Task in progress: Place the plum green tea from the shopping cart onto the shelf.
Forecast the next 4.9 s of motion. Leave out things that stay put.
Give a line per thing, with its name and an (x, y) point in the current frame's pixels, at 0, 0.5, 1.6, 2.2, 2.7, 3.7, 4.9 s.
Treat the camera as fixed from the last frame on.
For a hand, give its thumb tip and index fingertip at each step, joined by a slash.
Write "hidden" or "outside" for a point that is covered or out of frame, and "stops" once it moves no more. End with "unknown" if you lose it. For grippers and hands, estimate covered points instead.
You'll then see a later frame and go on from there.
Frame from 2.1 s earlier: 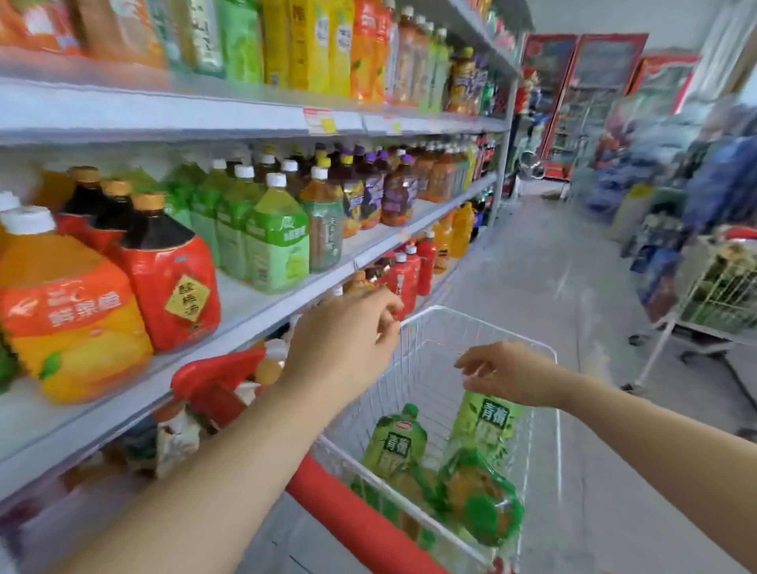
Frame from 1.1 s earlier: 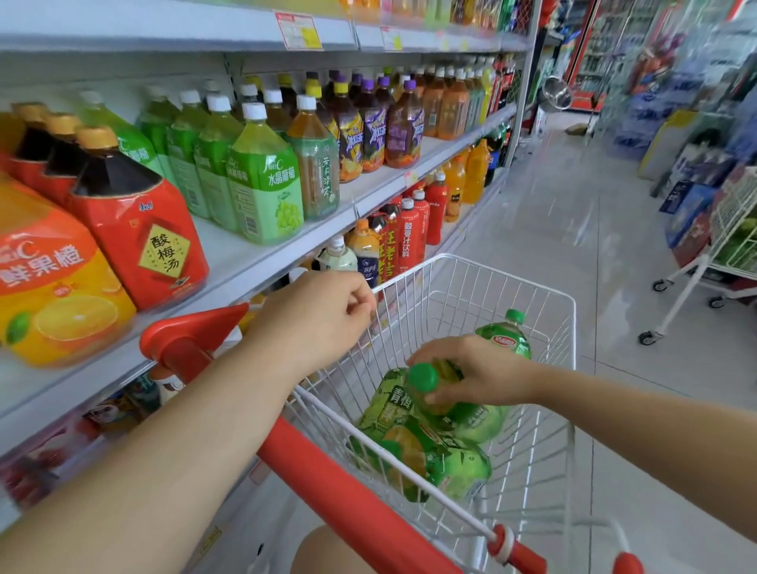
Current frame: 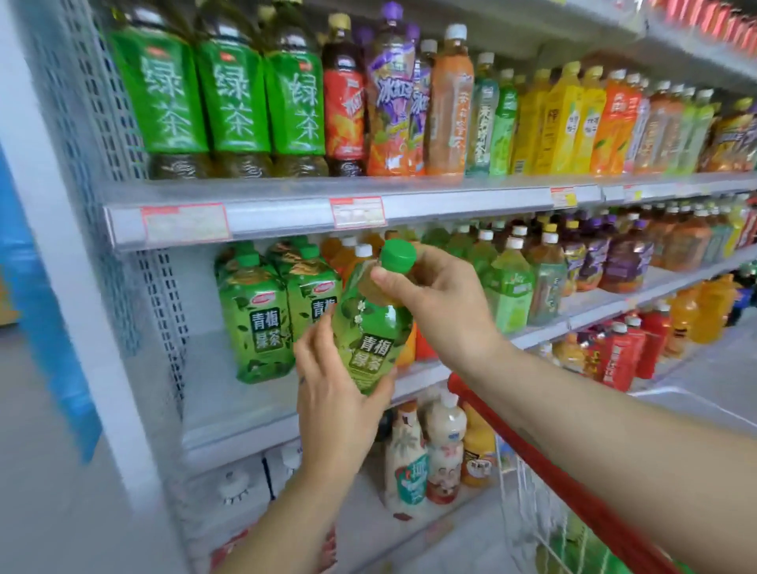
green plum tea bottle: (371, 325) (316, 334) (321, 345) stops
green plum tea bottle: (733, 534) (733, 534) (733, 534) (733, 534) (733, 546) (711, 529) (369, 295)
left hand: (396, 372)/(335, 306) (316, 365)/(274, 301) (355, 331)/(352, 296) (601, 392)/(611, 387) (599, 412)/(604, 411) (595, 404)/(603, 407) (388, 334)/(325, 252)
right hand: (367, 268)/(375, 260) (288, 287)/(319, 282) (427, 335)/(416, 325) (712, 498)/(715, 463) (711, 471)/(752, 491) (689, 511)/(674, 454) (370, 308)/(390, 203)

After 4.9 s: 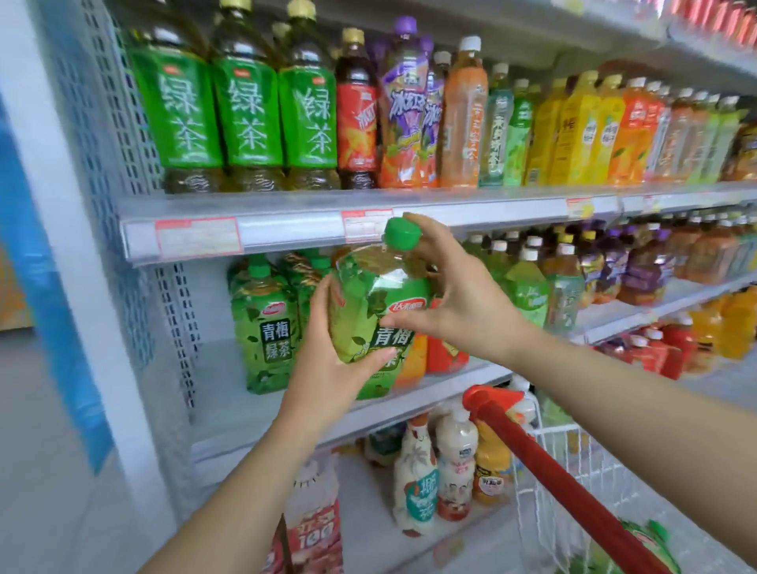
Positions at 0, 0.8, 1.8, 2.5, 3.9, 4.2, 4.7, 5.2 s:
green plum tea bottle: (378, 314) (202, 360) (191, 343) stops
green plum tea bottle: hidden hidden hidden hidden (618, 543) (616, 531) (657, 423) (469, 316)
left hand: (398, 350)/(335, 266) (225, 378)/(153, 347) (193, 354)/(150, 343) (461, 346)/(472, 331) (558, 391)/(552, 385) (556, 393)/(557, 386) (562, 378)/(570, 362) (482, 355)/(422, 271)
right hand: (380, 324)/(401, 218) (274, 419)/(272, 384) (288, 430)/(274, 413) (505, 390)/(492, 385) (609, 517)/(634, 512) (611, 526)/(619, 491) (641, 415)/(652, 350) (463, 333)/(459, 240)

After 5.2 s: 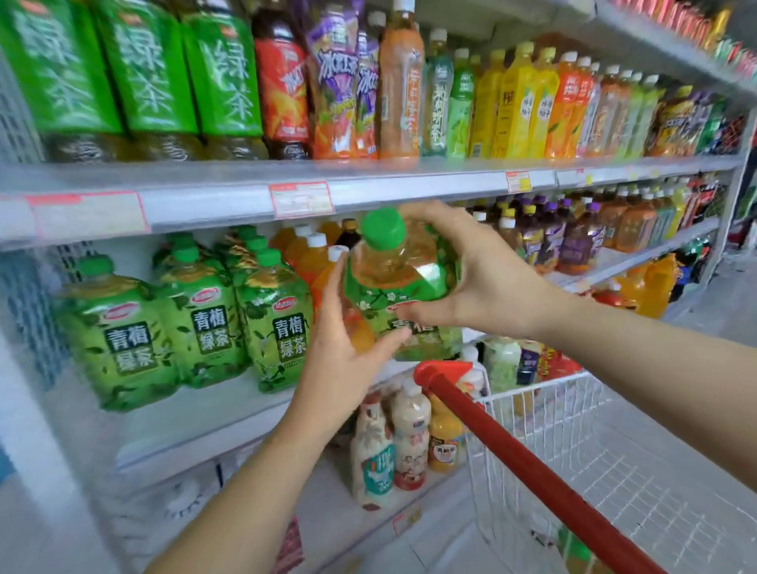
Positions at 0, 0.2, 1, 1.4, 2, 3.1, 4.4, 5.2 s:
green plum tea bottle: (400, 290) (282, 310) (178, 351) (175, 350) (155, 356) stops
green plum tea bottle: (580, 554) (580, 554) (580, 554) (580, 554) (580, 554) (615, 551) (228, 330) (99, 361)
left hand: (418, 329)/(354, 245) (315, 334)/(238, 252) (207, 364)/(142, 308) (208, 350)/(141, 303) (317, 346)/(331, 323) (494, 366)/(503, 361) (273, 384)/(193, 321) (119, 403)/(34, 361)
right hand: (396, 308)/(387, 210) (290, 320)/(288, 220) (192, 347)/(201, 265) (195, 325)/(181, 253) (397, 350)/(387, 342) outside/(567, 503) (213, 324)/(266, 261) (96, 372)/(120, 284)

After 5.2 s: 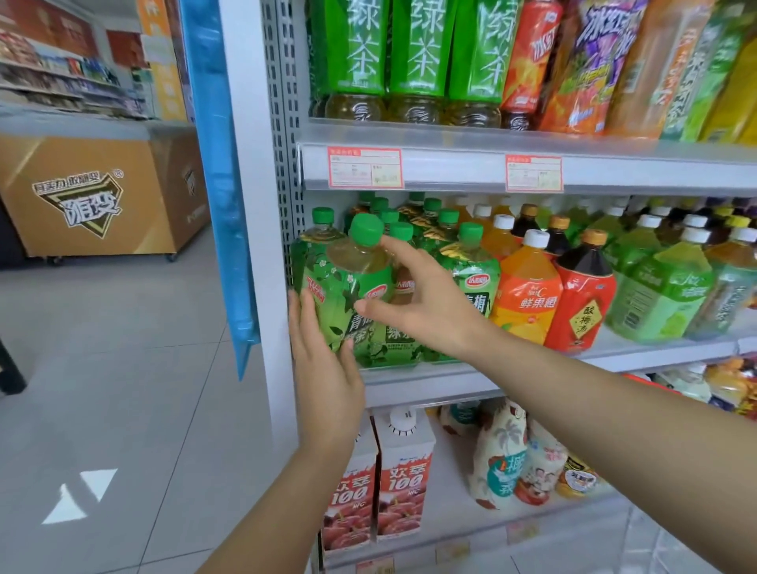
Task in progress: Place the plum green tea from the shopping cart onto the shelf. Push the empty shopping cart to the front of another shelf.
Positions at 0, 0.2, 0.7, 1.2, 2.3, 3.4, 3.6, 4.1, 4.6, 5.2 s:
green plum tea bottle: (352, 296) (347, 300) (329, 300) (317, 301) hidden hidden hidden hidden hidden hidden
left hand: (344, 335)/(303, 285) (343, 345)/(305, 293) (348, 369)/(305, 316) (344, 353)/(306, 297) (635, 401)/(654, 396) unknown
right hand: (352, 305)/(370, 233) (355, 317)/(370, 248) (336, 324)/(335, 238) (324, 265)/(320, 211) (703, 474)/(695, 456) unknown

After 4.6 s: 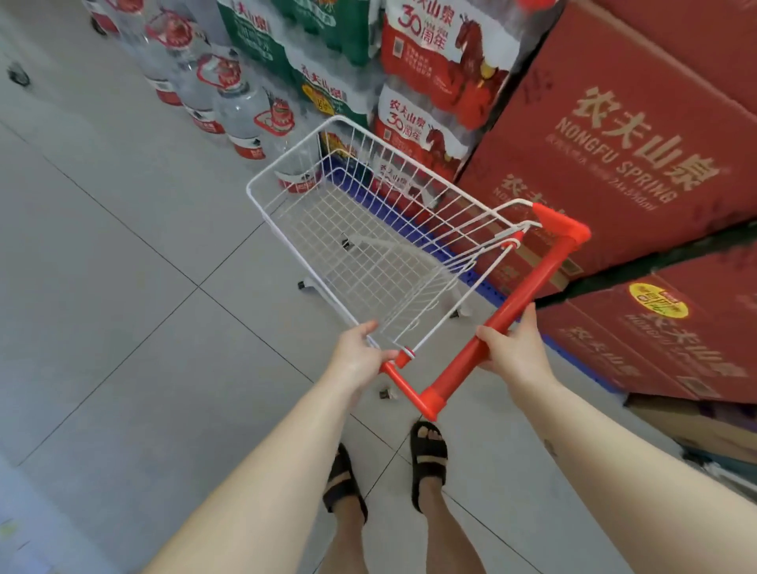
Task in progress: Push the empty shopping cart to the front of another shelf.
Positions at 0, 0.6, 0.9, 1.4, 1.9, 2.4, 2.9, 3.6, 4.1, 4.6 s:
white wire cart with red handle: (384, 243) (404, 174) (410, 171) (427, 181) (427, 181) hidden hidden hidden hidden hidden
left hand: (400, 359)/(375, 320) (382, 258)/(373, 233) (380, 248)/(373, 234) (42, 140)/(57, 117) outside outside outside outside outside outside
right hand: (478, 330)/(519, 292) (471, 237)/(508, 218) (479, 227)/(522, 191) (100, 118)/(121, 103) outside outside outside outside outside outside

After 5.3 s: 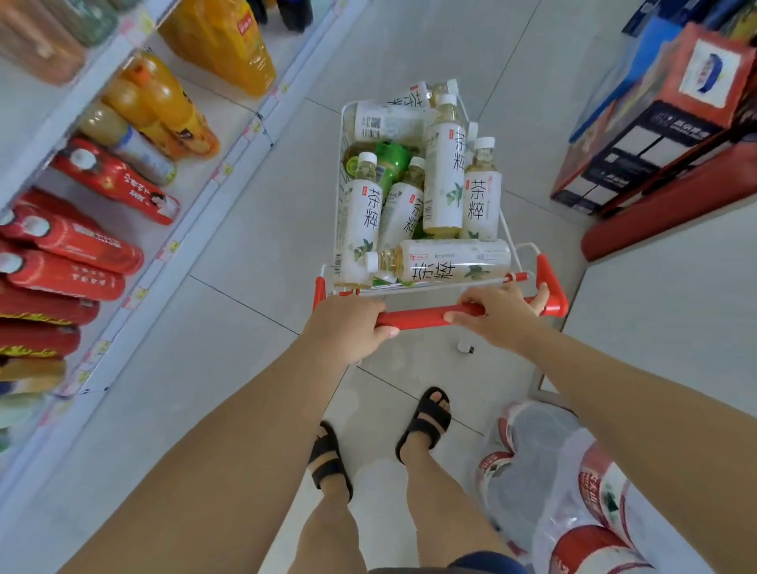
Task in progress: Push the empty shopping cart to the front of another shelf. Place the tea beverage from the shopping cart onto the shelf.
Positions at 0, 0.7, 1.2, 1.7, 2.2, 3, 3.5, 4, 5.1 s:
white wire cart with red handle: (423, 213) (269, 256) (191, 335) (86, 408) (29, 378) (22, 323) outside outside outside
white-label tea bottle: (444, 260) (444, 260) (444, 260) (444, 260) (444, 260) (444, 260) (444, 260) (122, 217) (71, 198)
white-label tea bottle: (360, 225) (360, 225) (360, 225) (360, 225) (360, 225) (360, 225) (360, 225) (146, 293) (77, 291)
left hand: (399, 319)/(379, 316) (281, 386)/(267, 392) (232, 466)/(227, 471) (170, 486)/(177, 496) (150, 337)/(159, 365) (53, 328)/(21, 322) (53, 289)/(39, 290) (60, 292)/(30, 302) outside
right hand: (444, 306)/(458, 312) (316, 349)/(335, 344) (259, 418)/(273, 395) (179, 435)/(189, 410) (110, 289)/(117, 243) (90, 211)/(82, 177) (72, 172)/(53, 139) (65, 201)/(46, 231) outside

